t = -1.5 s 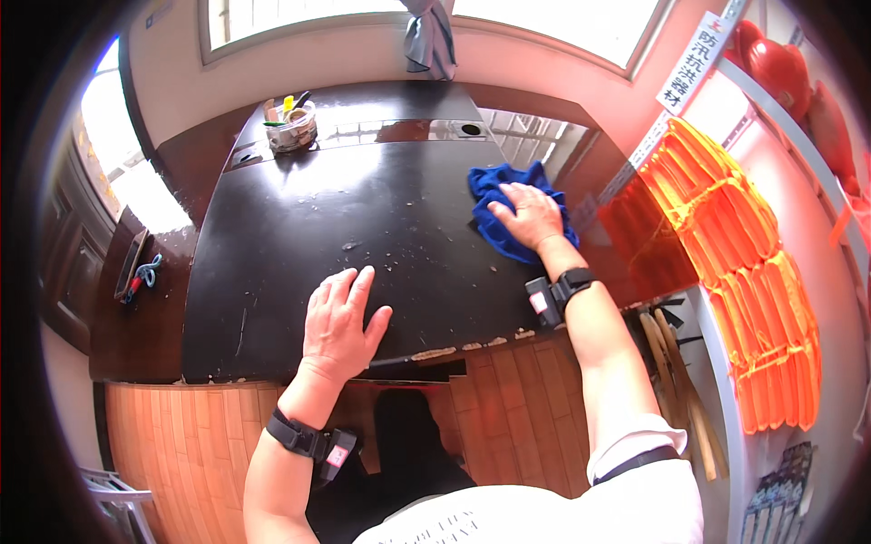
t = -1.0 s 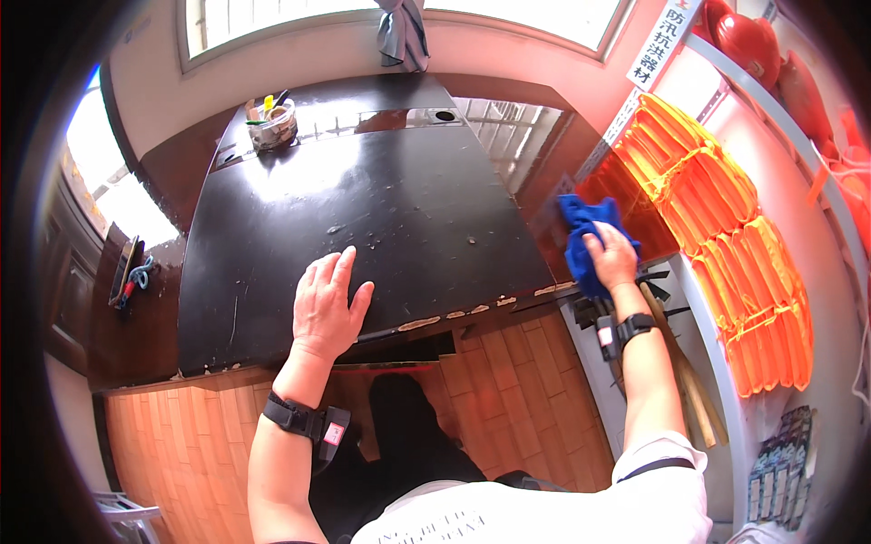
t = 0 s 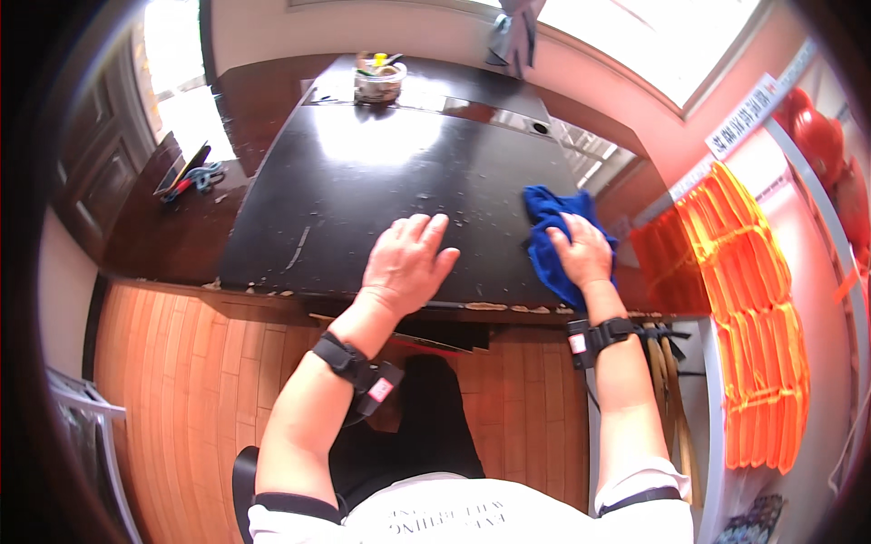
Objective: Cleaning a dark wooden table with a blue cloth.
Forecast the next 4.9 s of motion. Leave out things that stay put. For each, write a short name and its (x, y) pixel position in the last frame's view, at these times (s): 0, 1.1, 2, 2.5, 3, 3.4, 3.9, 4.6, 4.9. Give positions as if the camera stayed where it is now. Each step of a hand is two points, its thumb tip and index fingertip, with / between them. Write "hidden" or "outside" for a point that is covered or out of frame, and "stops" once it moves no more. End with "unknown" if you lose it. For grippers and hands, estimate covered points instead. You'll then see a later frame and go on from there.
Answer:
blue cloth: (565, 245) (459, 246) (400, 253) (370, 180) (395, 239) (508, 203) (495, 149) (383, 244) (379, 203)
left hand: (451, 251)/(442, 218) (344, 233)/(323, 202) (365, 260)/(351, 217) (362, 254)/(345, 210) (344, 245)/(320, 202) (354, 254)/(334, 211) (365, 263)/(345, 223) (352, 238)/(328, 200) (365, 248)/(341, 207)
right hand: (551, 231)/(564, 212) (437, 259)/(443, 223) (378, 287)/(374, 245) (346, 185)/(357, 158) (372, 262)/(369, 224) (492, 194)/(507, 179) (478, 140)/(494, 133) (374, 283)/(361, 248) (363, 211)/(362, 183)

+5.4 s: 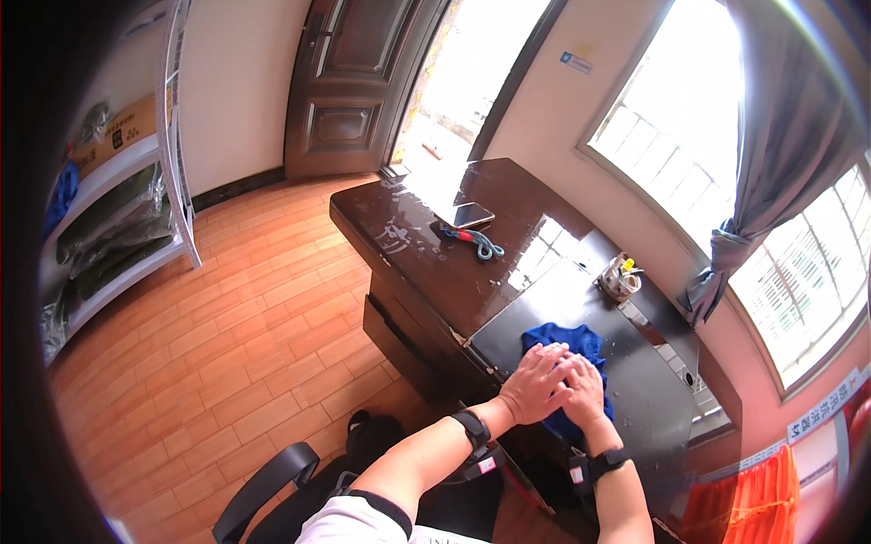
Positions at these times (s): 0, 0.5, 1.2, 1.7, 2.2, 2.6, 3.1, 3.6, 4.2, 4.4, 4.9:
blue cloth: (566, 375) (659, 453) (574, 397) (576, 409) (524, 352) (420, 270) (406, 255) (521, 339) (603, 433) (645, 474) (617, 460)
left hand: (573, 391)/(574, 356) (569, 389)/(572, 360) (573, 395)/(574, 362) (573, 416)/(572, 385) (521, 355)/(513, 322) (410, 258)/(399, 237) (389, 242)/(381, 230) (515, 338)/(503, 311) (589, 413)/(591, 380) (577, 421)/(586, 388) (569, 416)/(571, 389)
right hand: (552, 381)/(558, 356) (654, 444)/(666, 437) (551, 403)/(563, 378) (558, 417)/(569, 391) (511, 360)/(511, 336) (404, 268)/(404, 249) (387, 256)/(389, 240) (505, 349)/(509, 326) (588, 435)/(601, 416) (642, 468)/(655, 460) (590, 450)/(617, 436)

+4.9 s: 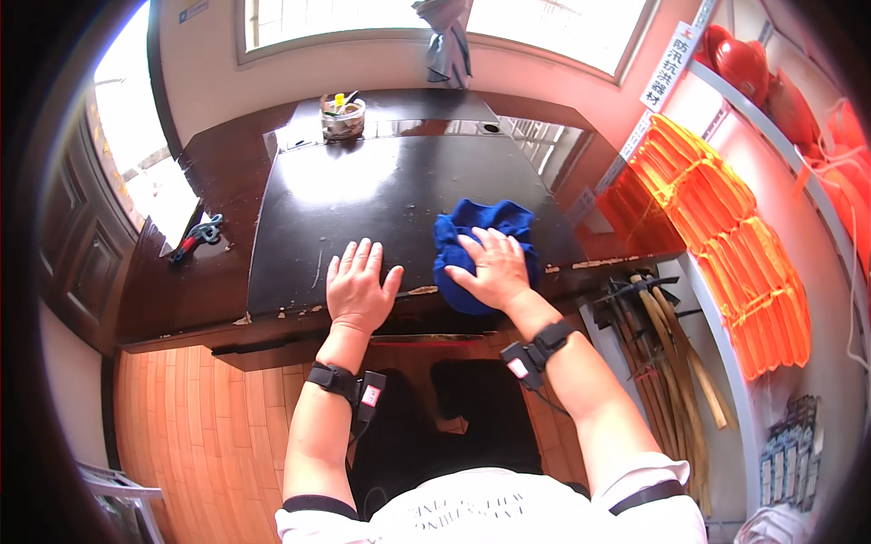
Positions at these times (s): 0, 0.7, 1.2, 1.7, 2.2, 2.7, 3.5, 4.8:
blue cloth: (485, 254) (586, 237) (494, 244) (536, 241) (530, 244) (607, 233) (570, 230) (544, 220)
left hand: (397, 267)/(375, 245) (386, 274)/(372, 250) (385, 271)/(371, 248) (378, 274)/(365, 252) (432, 266)/(410, 237) (497, 281)/(485, 245) (483, 277)/(474, 240) (490, 279)/(483, 244)
right hand: (449, 271)/(464, 235) (572, 226)/(585, 215) (464, 243)/(476, 235) (529, 239)/(539, 225) (504, 248)/(515, 226) (597, 223)/(608, 217) (557, 232)/(564, 214) (520, 223)/(523, 204)

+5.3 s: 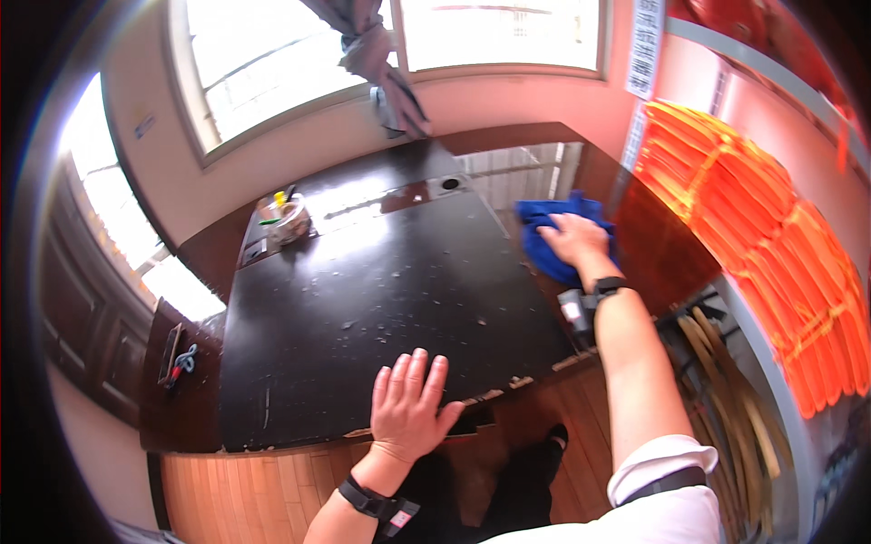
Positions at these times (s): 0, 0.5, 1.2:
blue cloth: (563, 235) (525, 251) (625, 282)
right hand: (542, 230)/(555, 219) (496, 253)/(504, 236) (612, 274)/(626, 259)

